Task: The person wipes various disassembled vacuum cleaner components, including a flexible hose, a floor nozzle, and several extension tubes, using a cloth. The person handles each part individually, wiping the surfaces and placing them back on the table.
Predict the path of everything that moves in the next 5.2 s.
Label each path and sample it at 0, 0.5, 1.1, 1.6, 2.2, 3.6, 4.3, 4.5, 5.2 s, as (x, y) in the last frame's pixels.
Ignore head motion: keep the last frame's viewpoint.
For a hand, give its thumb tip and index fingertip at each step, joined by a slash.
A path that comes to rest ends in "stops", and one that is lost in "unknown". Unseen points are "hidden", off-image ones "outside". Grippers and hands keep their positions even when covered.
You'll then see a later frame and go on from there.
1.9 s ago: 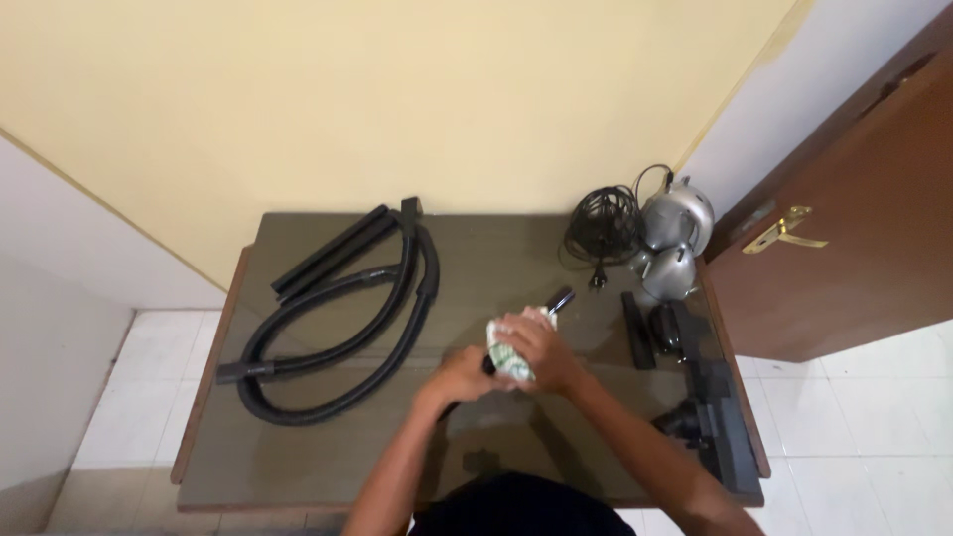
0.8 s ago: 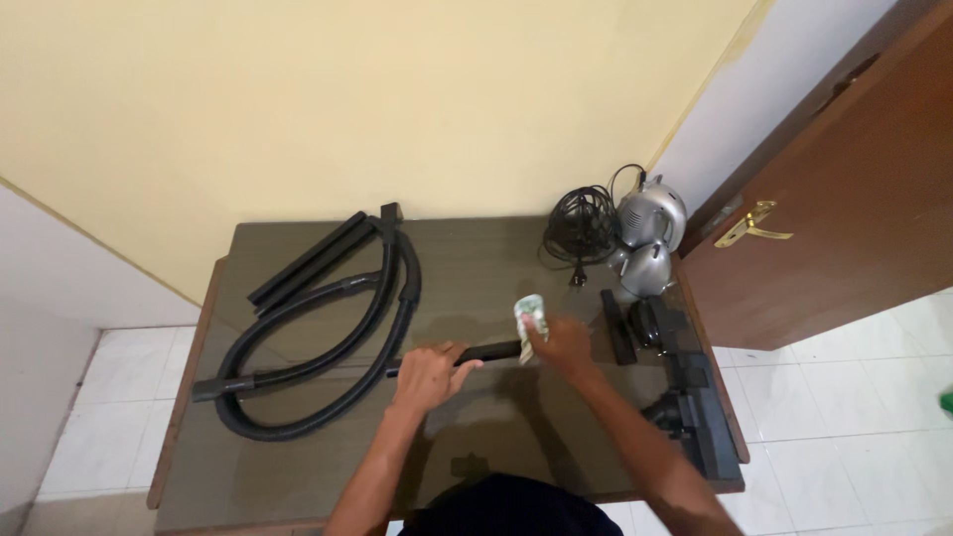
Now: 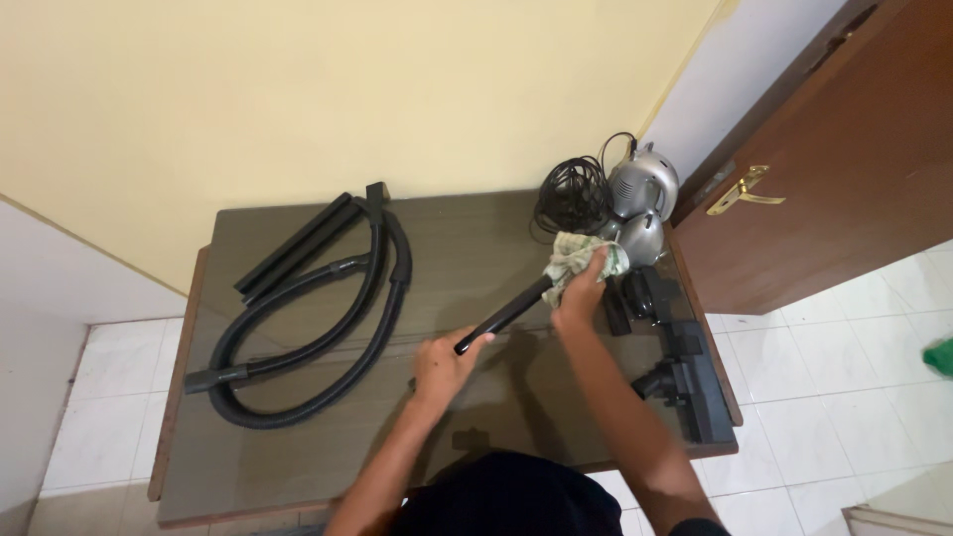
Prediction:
green and white checked cloth: (581, 261) (534, 271) (544, 261) (516, 286) (506, 310) (574, 316) (604, 303) (585, 297) (557, 314)
black extension tube: (506, 316) (524, 280) (519, 288) (524, 273) (503, 350) (549, 314) (550, 341) (550, 357) (552, 309)
left hand: (492, 336)/(481, 325) (505, 326)/(494, 300) (498, 339)/(491, 310) (499, 346)/(499, 321) (481, 281)/(494, 277) (541, 325)/(543, 311) (546, 364)/(547, 318) (558, 364)/(553, 325) (542, 344)/(547, 311)
right hand: (604, 249)/(575, 242) (544, 254)/(528, 256) (549, 244)/(534, 248) (517, 271)/(507, 273) (496, 303)/(494, 298) (572, 306)/(554, 314) (601, 290)/(588, 288) (586, 293)/(579, 298) (553, 312)/(546, 319)

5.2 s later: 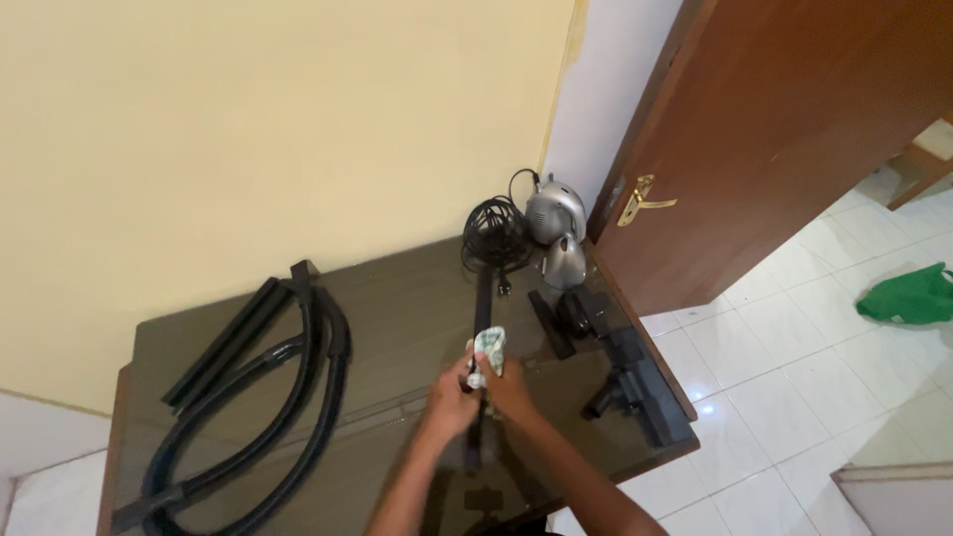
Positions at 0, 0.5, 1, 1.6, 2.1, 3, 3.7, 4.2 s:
green and white checked cloth: (488, 353) (548, 359) (566, 353) (571, 338) (495, 333) (302, 361) (287, 362) (306, 350)
black extension tube: (479, 350) (507, 344) (519, 329) (529, 326) (538, 320) stops
black extension tube: (220, 341) (220, 341) (220, 341) (220, 341) (220, 341) (220, 341) (235, 344) (244, 310)
left hand: (477, 387)/(475, 353) (518, 359)/(505, 348) (536, 344)/(520, 338) (548, 337)/(525, 331) (465, 349)/(449, 336) (228, 381)/(201, 375) (214, 379)/(205, 376) (226, 368)/(214, 356)
right hand: (483, 352)/(480, 360) (540, 349)/(542, 349) (560, 341)/(566, 344) (564, 327)/(566, 330) (487, 322)/(484, 326) (289, 354)/(299, 354) (274, 352)/(286, 356) (303, 336)/(300, 341)

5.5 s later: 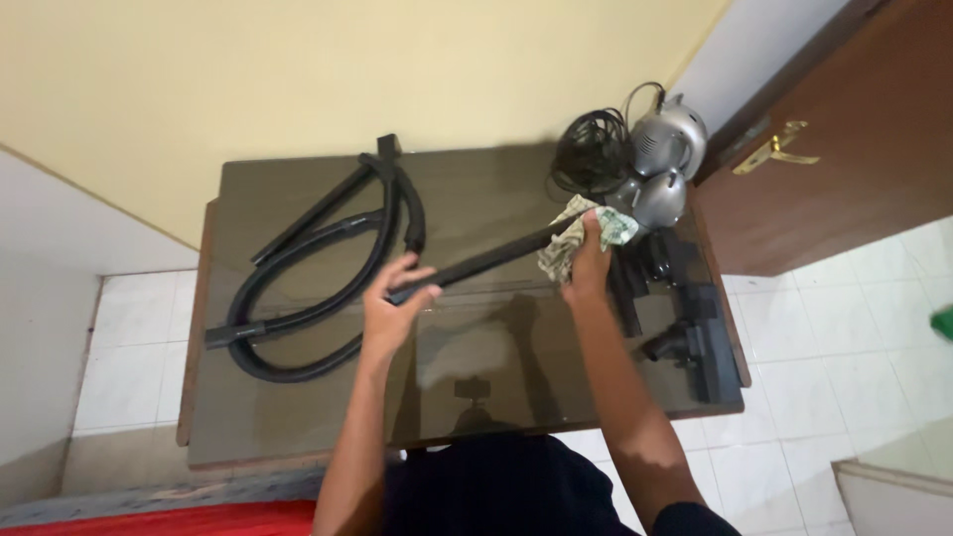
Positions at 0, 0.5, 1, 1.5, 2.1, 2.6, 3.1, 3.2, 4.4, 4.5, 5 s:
green and white checked cloth: (585, 234) (539, 250) (542, 275) (497, 303) (525, 257) (507, 263) (547, 225) (524, 246) (491, 315) (502, 294) (594, 250)
black extension tube: (488, 259) (418, 245) (421, 246) (442, 240) (503, 264) (484, 272) (483, 301) (460, 311) (450, 225) (467, 242) (483, 296)
left hand: (433, 289)/(411, 256) (389, 241)/(406, 235) (410, 233)/(399, 212) (449, 247)/(451, 235) (498, 279)/(500, 258) (479, 287)/(478, 265) (480, 302)/(489, 289) (468, 308)/(476, 294) (464, 265)/(449, 244) (468, 279)/(454, 255) (460, 322)/(460, 293)
right hand: (588, 216)/(579, 210) (524, 242)/(533, 237) (537, 259)/(538, 264) (475, 308)/(481, 300) (523, 257)/(508, 256) (505, 251)/(499, 252) (523, 221)/(537, 223) (516, 252)/(526, 250) (476, 302)/(477, 299) (503, 272)/(492, 277) (593, 224)/(583, 226)

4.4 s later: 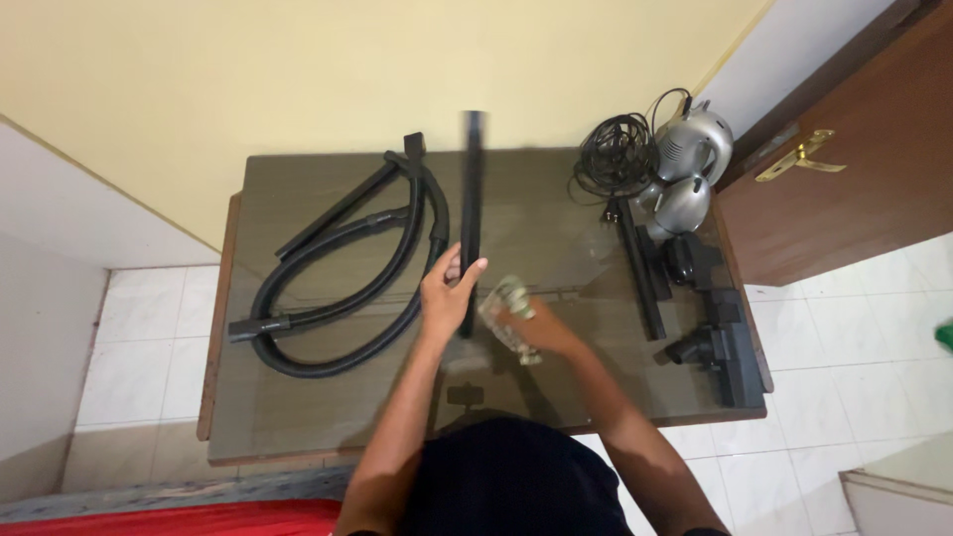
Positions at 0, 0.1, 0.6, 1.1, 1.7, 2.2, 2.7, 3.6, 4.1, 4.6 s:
green and white checked cloth: (509, 313) (520, 292) (609, 248) (525, 282) (578, 261) (548, 271) (570, 258) (510, 296) (488, 292) (517, 306)
black extension tube: (471, 223) (488, 240) (504, 293) (506, 283) (551, 259) (552, 245) (453, 230) (465, 274) (463, 283) (436, 265)
left hand: (484, 263)/(468, 243) (488, 276)/(473, 253) (480, 320)/(479, 290) (493, 309)/(490, 296) (491, 303)/(481, 282) (477, 287)/(470, 262) (410, 244)/(397, 235) (422, 253)/(412, 229) (445, 263)/(449, 254) (431, 254)/(414, 236)
right hand: (496, 300)/(495, 297) (521, 270)/(509, 276) (608, 222)/(598, 225) (524, 258)/(516, 261) (569, 239)/(569, 237) (548, 245)/(547, 240) (545, 251)/(562, 234) (498, 305)/(504, 284) (475, 316)/(480, 302) (503, 320)/(507, 310)

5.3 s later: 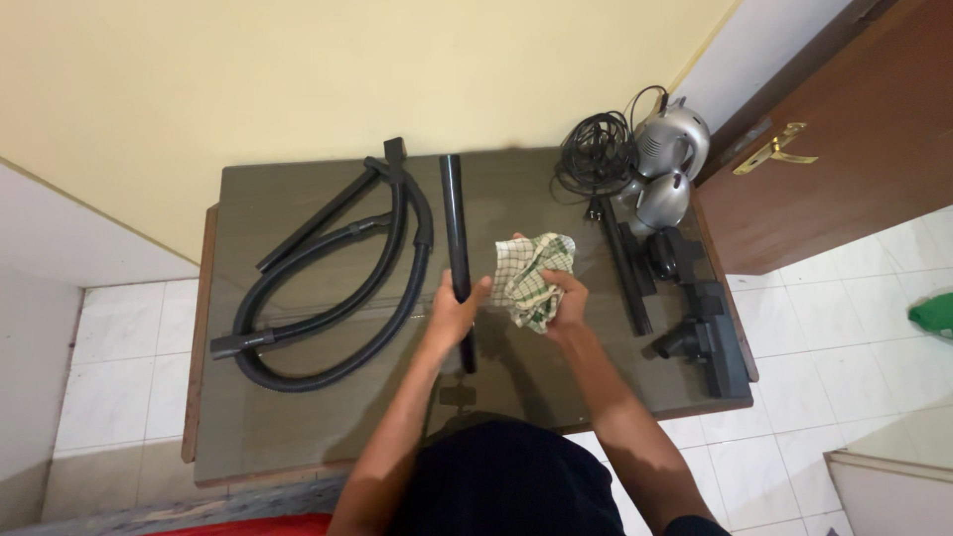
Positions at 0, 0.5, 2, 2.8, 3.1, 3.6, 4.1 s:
green and white checked cloth: (532, 277) (538, 272) (665, 362) (677, 349) (676, 346) (682, 345) (693, 347)
black extension tube: (459, 261) (490, 273) (601, 294) (594, 276) (594, 275) (599, 268) (602, 272)
left hand: (485, 281)/(470, 286) (488, 296)/(487, 299) (626, 318)/(610, 308) (624, 302)/(603, 290) (624, 299)/(602, 288) (628, 293)/(603, 280) (638, 299)/(607, 279)
right hand: (546, 274)/(520, 240) (540, 264)/(529, 258) (651, 350)/(649, 351) (663, 342)/(660, 339) (662, 339)/(660, 336) (667, 341)/(665, 340) (679, 341)/(676, 342)

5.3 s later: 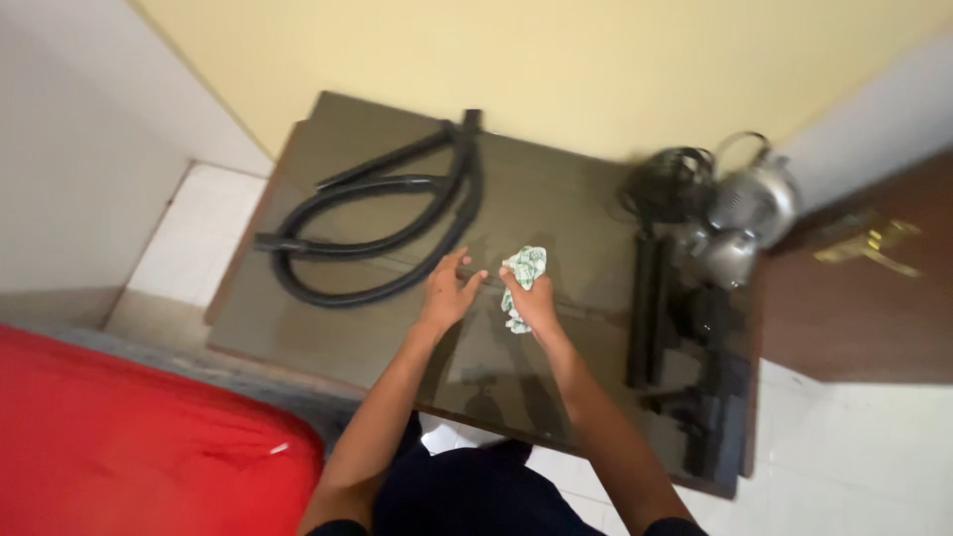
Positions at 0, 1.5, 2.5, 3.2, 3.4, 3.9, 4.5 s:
green and white checked cloth: (521, 280) (404, 225) (467, 244) (527, 260) (550, 276) (530, 286) (498, 230)
black extension tube: (384, 161) (355, 156) (440, 223) (492, 236) (495, 228) (528, 198) (479, 232)
left hand: (484, 276)/(464, 248) (321, 178)/(317, 168) (404, 191)/(402, 190) (458, 202)/(459, 186) (459, 181)/(461, 165) (518, 250)/(522, 228) (467, 252)/(478, 225)
right hand: (504, 271)/(505, 269) (392, 213)/(396, 222) (439, 257)/(472, 219) (508, 268)/(527, 250) (523, 284)/(541, 282) (505, 277)/(516, 270) (472, 231)/(494, 203)

